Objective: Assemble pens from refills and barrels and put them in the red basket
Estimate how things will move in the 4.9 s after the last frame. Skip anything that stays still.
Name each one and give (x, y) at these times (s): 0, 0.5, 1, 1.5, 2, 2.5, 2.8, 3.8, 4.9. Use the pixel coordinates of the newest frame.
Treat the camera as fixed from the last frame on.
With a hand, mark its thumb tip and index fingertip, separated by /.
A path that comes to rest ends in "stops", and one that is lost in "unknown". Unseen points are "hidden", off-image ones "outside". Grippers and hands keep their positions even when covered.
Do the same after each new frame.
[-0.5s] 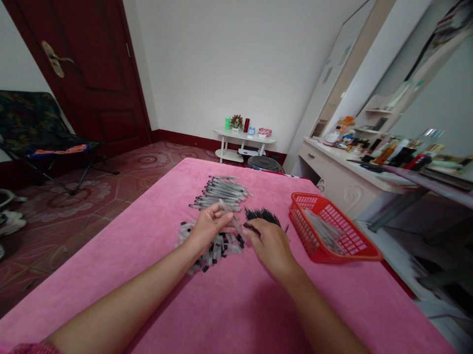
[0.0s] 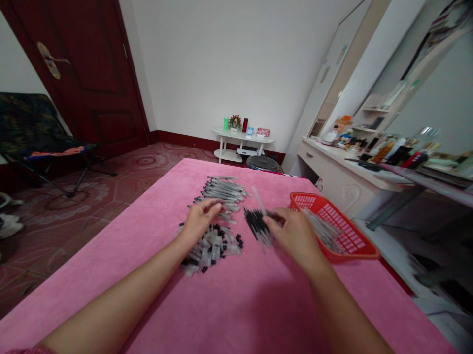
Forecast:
translucent gray pen barrel: hidden (220, 219) (229, 226) (233, 232) (208, 202) (227, 218) (227, 217) (227, 218) (219, 213)
left hand: (223, 207)/(225, 204) (214, 219)/(220, 216) (221, 219)/(226, 219) (229, 231)/(234, 232) (209, 195)/(208, 195) (225, 209)/(219, 207) (225, 209)/(219, 207) (226, 210)/(220, 208) (219, 205)/(214, 206)
right hand: (267, 218)/(267, 219) (300, 209)/(303, 209) (244, 235)/(244, 229) (239, 235)/(246, 250) (241, 236)/(239, 233) (241, 229)/(239, 237) (241, 229)/(238, 239) (240, 231)/(239, 236) (242, 237)/(247, 239)

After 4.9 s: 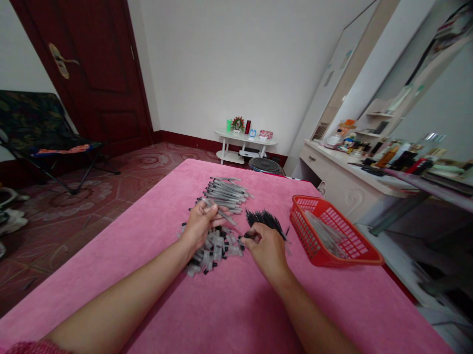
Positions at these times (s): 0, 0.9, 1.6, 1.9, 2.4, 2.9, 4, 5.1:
translucent gray pen barrel: (221, 213) (214, 205) (285, 198) (320, 225) hidden hidden hidden hidden
translucent gray pen barrel: hidden hidden hidden hidden (218, 218) (239, 230) (227, 218) (228, 219)
left hand: (222, 206)/(217, 207) (212, 196)/(209, 199) (215, 200)/(218, 199) (211, 212)/(217, 211) (212, 216)/(217, 216) (237, 229)/(244, 227) (224, 206)/(219, 203) (228, 210)/(222, 209)
right hand: (244, 238)/(248, 240) (282, 231)/(286, 237) (293, 208)/(295, 211) (323, 208)/(329, 210) (240, 240)/(239, 231) (245, 228)/(246, 245) (240, 233)/(235, 236) (240, 233)/(241, 237)

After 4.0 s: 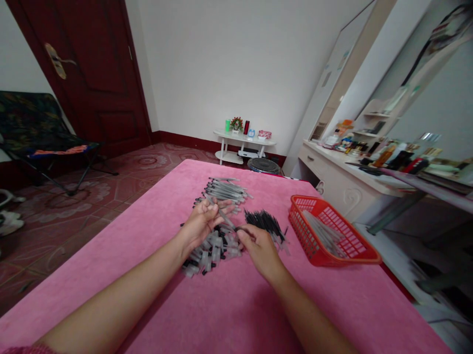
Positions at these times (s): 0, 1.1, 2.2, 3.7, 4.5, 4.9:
translucent gray pen barrel: (225, 218) (227, 219) (227, 220) (225, 215) (316, 225) hidden
left hand: (223, 207)/(218, 204) (227, 210)/(221, 209) (228, 212)/(221, 211) (228, 208)/(222, 207) (213, 218)/(219, 215) (215, 220)/(222, 217)
right hand: (239, 233)/(234, 236) (239, 233)/(240, 237) (239, 232)/(237, 242) (250, 231)/(249, 229) (316, 219)/(322, 224) (265, 234)/(266, 238)

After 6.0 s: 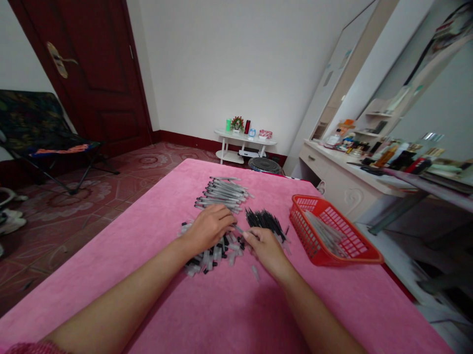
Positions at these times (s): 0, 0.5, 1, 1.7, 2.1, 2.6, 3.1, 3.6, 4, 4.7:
translucent gray pen barrel: (235, 228) (219, 212) (225, 215) (228, 218) (229, 218) (229, 219) (228, 218) (228, 219) (220, 213) (222, 214)
clear pen cap: (242, 233) (246, 265) stops
left hand: (232, 227)/(236, 225) (215, 211)/(214, 218) (222, 204)/(219, 202) (226, 209)/(221, 208) (227, 210)/(221, 208) (227, 210)/(221, 208) (227, 210)/(221, 209) (227, 211)/(221, 210) (222, 206)/(218, 207) (222, 203)/(218, 205)
right hand: (243, 233)/(246, 246) (249, 233)/(247, 240) (240, 230)/(236, 239) (242, 233)/(240, 237) (242, 233)/(242, 234) (242, 231)/(240, 240) (241, 235)/(241, 235) (241, 232)/(240, 242) (244, 235)/(248, 239) (248, 232)/(244, 238)

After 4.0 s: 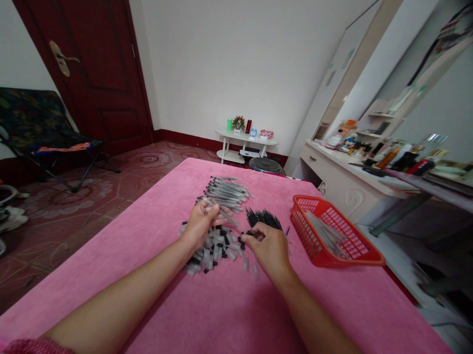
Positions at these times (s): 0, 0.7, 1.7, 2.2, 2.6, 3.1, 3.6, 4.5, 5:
translucent gray pen barrel: (221, 212) (223, 214) (233, 216) (320, 215) hidden hidden hidden hidden hidden
translucent gray pen barrel: hidden hidden hidden hidden hidden (220, 218) (239, 230) (232, 233) (235, 237)
left hand: (223, 205)/(219, 206) (223, 203)/(219, 204) (237, 211)/(232, 210) (214, 216)/(220, 215) (213, 218)/(220, 212) (216, 216)/(218, 215) (232, 227)/(239, 227) (231, 231)/(224, 240) (224, 234)/(224, 239)
right hand: (244, 235)/(248, 239) (249, 232)/(245, 238) (242, 235)/(240, 224) (325, 215)/(328, 217) (283, 218)/(283, 216) (249, 235)/(248, 224) (246, 226)/(244, 242) (244, 238)/(239, 240) (245, 240)/(247, 248)

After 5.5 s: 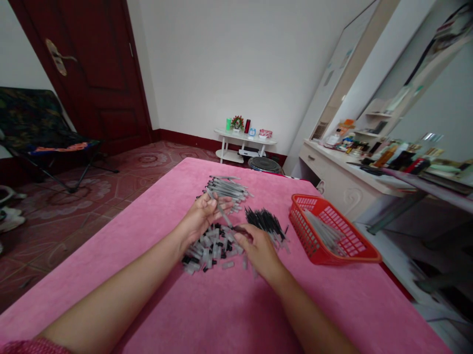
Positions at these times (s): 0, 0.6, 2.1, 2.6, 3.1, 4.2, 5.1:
translucent gray pen barrel: (221, 213) (227, 216) (227, 219) (226, 218) (218, 212) (234, 215) hidden
left hand: (221, 202)/(218, 199) (225, 208)/(220, 205) (228, 210)/(222, 209) (227, 209)/(221, 207) (219, 203)/(214, 203) (236, 211)/(233, 208) (209, 216)/(215, 213)
right hand: (236, 235)/(232, 234) (241, 231)/(240, 237) (240, 237)/(239, 239) (239, 235)/(239, 240) (235, 247)/(237, 244) (247, 232)/(242, 223) (311, 204)/(310, 203)

